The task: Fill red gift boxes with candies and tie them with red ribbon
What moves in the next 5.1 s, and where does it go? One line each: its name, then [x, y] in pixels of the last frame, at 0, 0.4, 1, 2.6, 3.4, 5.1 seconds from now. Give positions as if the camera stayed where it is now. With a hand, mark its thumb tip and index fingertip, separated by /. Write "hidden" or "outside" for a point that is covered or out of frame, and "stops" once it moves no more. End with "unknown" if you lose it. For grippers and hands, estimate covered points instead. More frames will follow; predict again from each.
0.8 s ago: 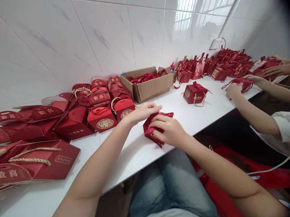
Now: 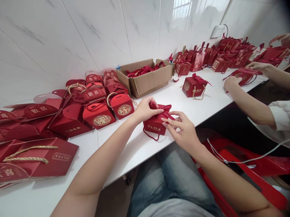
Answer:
red gift box with ribbon bow and red cord: [156, 121] [156, 120] [156, 120] [156, 121] [155, 118] [184, 85]
red double-happiness box with gold rope: [14, 168] [14, 168] [14, 168] [14, 168] [14, 168] [13, 175]
left hand: [164, 110]/[156, 107] [164, 106]/[155, 107] [163, 107]/[154, 108] [162, 111]/[147, 109] [138, 98]/[146, 103] [53, 168]/outside
right hand: [166, 123]/[161, 120] [168, 119]/[161, 119] [159, 124]/[154, 129] [168, 111]/[163, 112] [160, 129]/[166, 104] [185, 109]/[189, 106]

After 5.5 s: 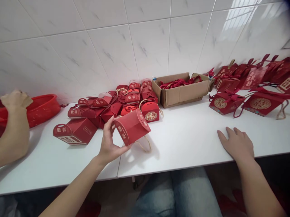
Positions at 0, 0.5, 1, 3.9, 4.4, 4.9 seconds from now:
red double-happiness box with gold rope: [132, 127] [163, 120] [162, 119] [264, 112] outside outside
left hand: [132, 144]/[113, 118] [162, 135]/[153, 112] [161, 138]/[154, 117] [156, 136]/[160, 123] [156, 136]/[160, 125] [157, 136]/[161, 127]
right hand: [220, 132]/[227, 128] [219, 131]/[226, 128] [169, 136]/[182, 109] [273, 127]/[287, 115] [191, 135]/[190, 122] [179, 141]/[181, 127]

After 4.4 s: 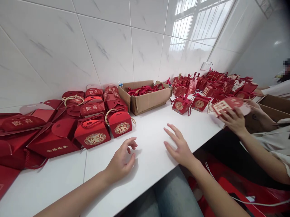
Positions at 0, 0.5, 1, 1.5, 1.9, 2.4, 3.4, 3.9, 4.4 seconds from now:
red satin ribbon: hidden hidden hidden hidden hidden hidden [140, 159] [163, 127] [166, 132]
left hand: [133, 153]/[136, 139] [134, 153]/[137, 141] [135, 155]/[139, 144] [138, 160]/[145, 156] [138, 159]/[144, 155] [138, 158]/[143, 153] [139, 156]/[140, 160] [141, 157]/[140, 162] [141, 167]/[142, 171]
right hand: [167, 142]/[164, 129] [158, 151]/[157, 135] [157, 151]/[156, 142] [153, 113]/[150, 107] [144, 87]/[143, 83] [140, 96]/[143, 95] [210, 198]/[191, 185] [190, 100]/[192, 102] [179, 105]/[179, 107]

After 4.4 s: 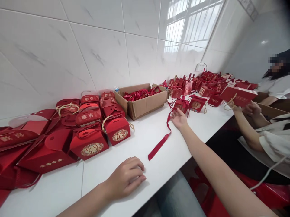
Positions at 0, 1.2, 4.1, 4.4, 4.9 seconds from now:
red double-happiness gift box: [4, 198] hidden [107, 169] [140, 139] [145, 137]
red satin ribbon: [166, 136] [151, 131] [167, 155] [167, 157] [170, 166]
left hand: [142, 177]/[144, 181] [134, 148]/[133, 155] [113, 181]/[103, 150] [138, 146]/[131, 128] [133, 145]/[133, 130]
right hand: [177, 108]/[177, 110] [136, 144]/[134, 141] [162, 112]/[158, 120] [155, 116]/[152, 125] [152, 120]/[152, 129]

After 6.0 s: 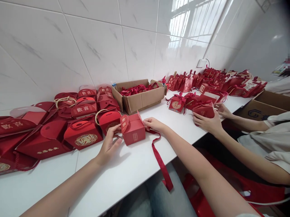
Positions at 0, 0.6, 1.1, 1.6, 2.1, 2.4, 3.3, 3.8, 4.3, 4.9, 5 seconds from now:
red double-happiness gift box: [133, 128] [135, 126] [137, 122] [139, 121] [139, 123] [139, 123] [136, 121] [137, 121] [137, 121] [139, 120] [140, 120]
left hand: [121, 138]/[122, 126] [127, 142]/[124, 145] [129, 144]/[131, 137] [129, 143]/[131, 135] [130, 143]/[131, 133] [129, 141]/[129, 134] [127, 137]/[125, 130] [130, 140]/[127, 131] [129, 141]/[128, 137] [131, 141]/[130, 133] [129, 139]/[128, 130]
right hand: [142, 122]/[143, 127] [145, 112]/[145, 118] [148, 110]/[150, 117] [147, 111]/[151, 116] [150, 111]/[148, 114] [151, 110]/[150, 115] [155, 108]/[155, 115] [153, 109]/[150, 115] [153, 109]/[149, 113] [153, 109]/[151, 115] [154, 109]/[152, 116]

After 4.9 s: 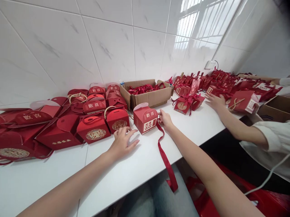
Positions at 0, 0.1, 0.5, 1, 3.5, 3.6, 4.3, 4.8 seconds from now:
red double-happiness gift box: [145, 119] [146, 118] [146, 118] [144, 120] [130, 118] stops
red satin ribbon: [164, 157] [164, 157] [164, 158] [164, 157] hidden [178, 141] [168, 174] [168, 174]
red flap-top box with gold cord: hidden hidden hidden hidden hidden [158, 126] [149, 156] [148, 158]
left hand: [137, 138]/[136, 130] [136, 136]/[135, 128] [139, 142]/[142, 132] [136, 137]/[135, 130] [135, 143]/[138, 129] [136, 144]/[138, 129] [138, 157]/[132, 153] [136, 156]/[145, 145]

